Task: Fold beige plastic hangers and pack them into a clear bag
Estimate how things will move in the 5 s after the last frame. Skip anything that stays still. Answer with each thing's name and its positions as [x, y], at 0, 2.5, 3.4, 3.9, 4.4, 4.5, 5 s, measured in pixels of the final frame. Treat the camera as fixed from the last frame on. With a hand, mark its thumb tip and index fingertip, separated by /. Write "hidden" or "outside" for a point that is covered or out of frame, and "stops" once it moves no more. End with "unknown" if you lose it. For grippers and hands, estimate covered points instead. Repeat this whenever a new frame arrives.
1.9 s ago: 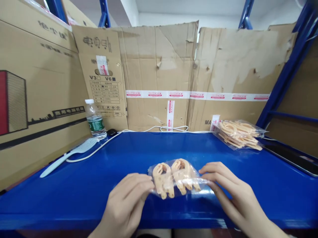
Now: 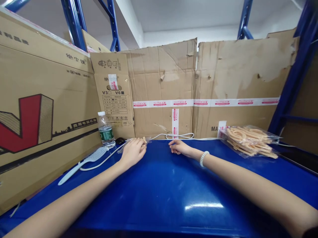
clear plastic bag: [247, 135] [216, 132] [172, 150] [171, 152] [171, 151] [173, 151] [180, 147]
left hand: [146, 146]/[145, 146] [209, 129]/[207, 131] [166, 159]/[172, 156] [161, 147]/[160, 147] [165, 147]/[163, 147] [166, 147]/[164, 147] [175, 131]/[175, 131]
right hand: [168, 145]/[168, 144] [223, 128]/[223, 130] [184, 141]/[183, 137] unknown

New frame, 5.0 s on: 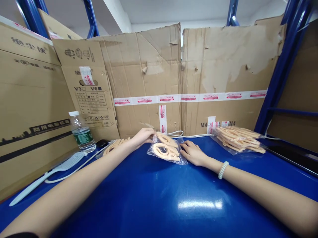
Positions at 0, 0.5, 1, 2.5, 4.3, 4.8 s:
clear plastic bag: [165, 148] [167, 143] [166, 142] [146, 132] [129, 137] [129, 137]
beige folding hanger: hidden hidden hidden [166, 153] [174, 152] [163, 147]
beige folding hanger: hidden hidden hidden [154, 146] [148, 149] [141, 146]
beige folding hanger: hidden hidden hidden [172, 145] [169, 138] [169, 138]
left hand: [159, 131]/[159, 131] [166, 119]/[165, 123] [162, 119]/[162, 121] [148, 118]/[148, 122] [177, 172]/[183, 157] [168, 151]/[175, 145]

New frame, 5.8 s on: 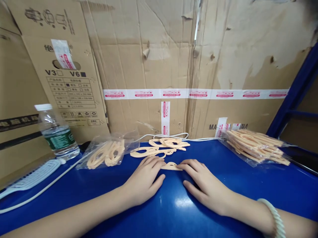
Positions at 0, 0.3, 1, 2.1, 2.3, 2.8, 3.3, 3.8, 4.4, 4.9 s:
beige folding hanger: [170, 166] [173, 174] [176, 174] [178, 172] [174, 169] [162, 165] [176, 177] [163, 207] [162, 218] [158, 222]
small beige hanger end piece: hidden hidden hidden hidden hidden [191, 147] [202, 159] [210, 200] [214, 228] [183, 203]
left hand: [163, 174]/[168, 167] [160, 171]/[161, 167] [165, 182]/[169, 181] [168, 173]/[171, 176] [164, 167]/[164, 173] [155, 158]/[154, 170] [169, 172]/[168, 186] [176, 185]/[177, 187] [176, 194]/[170, 201] [177, 193]/[170, 206]
right hand: [186, 181]/[176, 170] [186, 186]/[176, 177] [186, 179]/[185, 175] [191, 169]/[190, 159] [192, 166]/[185, 158] [192, 158]/[194, 164] [185, 171]/[189, 169] [186, 187]/[186, 191] [190, 200]/[186, 204] [195, 229]/[188, 225]

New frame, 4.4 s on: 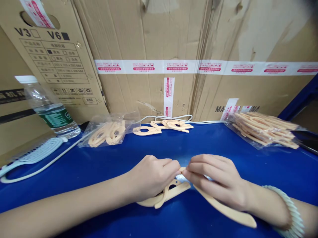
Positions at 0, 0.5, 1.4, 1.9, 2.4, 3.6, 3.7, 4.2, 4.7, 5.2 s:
beige folding hanger: [164, 193] [159, 196] [161, 160] [163, 165] [172, 165] [161, 152] stops
small beige hanger end piece: [221, 206] [186, 181] [198, 145] [196, 142] stops
curved beige hanger arm: hidden hidden hidden hidden [186, 149] [214, 151] [212, 148] [194, 151] [187, 142] [191, 144]
left hand: [179, 173]/[172, 178] [180, 172]/[172, 183] [164, 142]/[167, 137] [166, 142]/[171, 138] [177, 155]/[181, 151] [161, 139]/[168, 144] stops
right hand: [195, 179]/[189, 182] [198, 204]/[190, 199] [203, 150]/[199, 145] [186, 184]/[180, 182] [183, 179]/[184, 182] [195, 165]/[186, 168] [195, 164]/[183, 165] [192, 168]/[185, 169] [194, 160]/[189, 163] [203, 153]/[200, 154]

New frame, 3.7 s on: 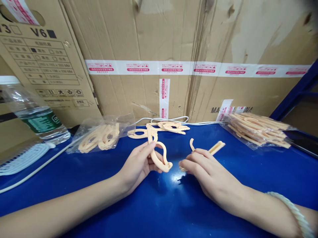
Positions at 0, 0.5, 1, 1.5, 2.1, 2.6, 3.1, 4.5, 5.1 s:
beige folding hanger: [157, 156] [157, 156] [158, 156] [158, 156] [164, 162] [168, 166] [167, 166] [165, 177] [170, 180]
curved beige hanger arm: [210, 152] [191, 155] [184, 145] [188, 147] stops
left hand: [156, 142]/[164, 147] [156, 142]/[163, 147] [156, 142]/[163, 147] [159, 142]/[162, 147] [169, 149]/[174, 151] [172, 157]/[175, 157] [170, 157]/[178, 153] [170, 169]/[172, 165] [169, 175]/[165, 183]
right hand: [192, 169]/[180, 170] [189, 172]/[181, 173] [191, 163]/[186, 166] [200, 155]/[197, 156] [194, 167]/[181, 159] [190, 190]/[174, 185] [192, 178]/[178, 155] [186, 171]/[186, 184] [183, 183]/[196, 202]

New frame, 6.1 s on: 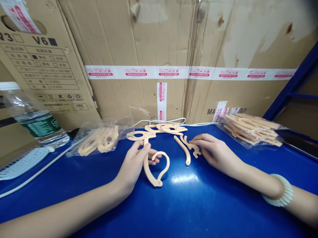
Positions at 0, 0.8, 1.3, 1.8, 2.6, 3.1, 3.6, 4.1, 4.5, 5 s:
beige folding hanger: [149, 169] [163, 169] [163, 170] [159, 173] [148, 155] [160, 152] [154, 147] stops
beige hanger hook: hidden [191, 152] [195, 155] [197, 163] [188, 152] [175, 153] [171, 151] stops
left hand: [154, 142]/[152, 147] [160, 152]/[156, 138] [178, 183]/[182, 176] [178, 184]/[176, 190] [173, 181]/[175, 188] [169, 177]/[177, 179] [161, 168]/[167, 169] [163, 171]/[171, 171] [162, 171]/[169, 173] [162, 171]/[168, 174]
right hand: [202, 148]/[188, 146] [186, 184]/[178, 176] [187, 190]/[181, 179] [186, 194]/[183, 186] [186, 176]/[181, 173] [183, 166]/[177, 165] [186, 171]/[175, 165] [189, 161]/[182, 159] [197, 157]/[192, 159] [198, 148]/[195, 151]

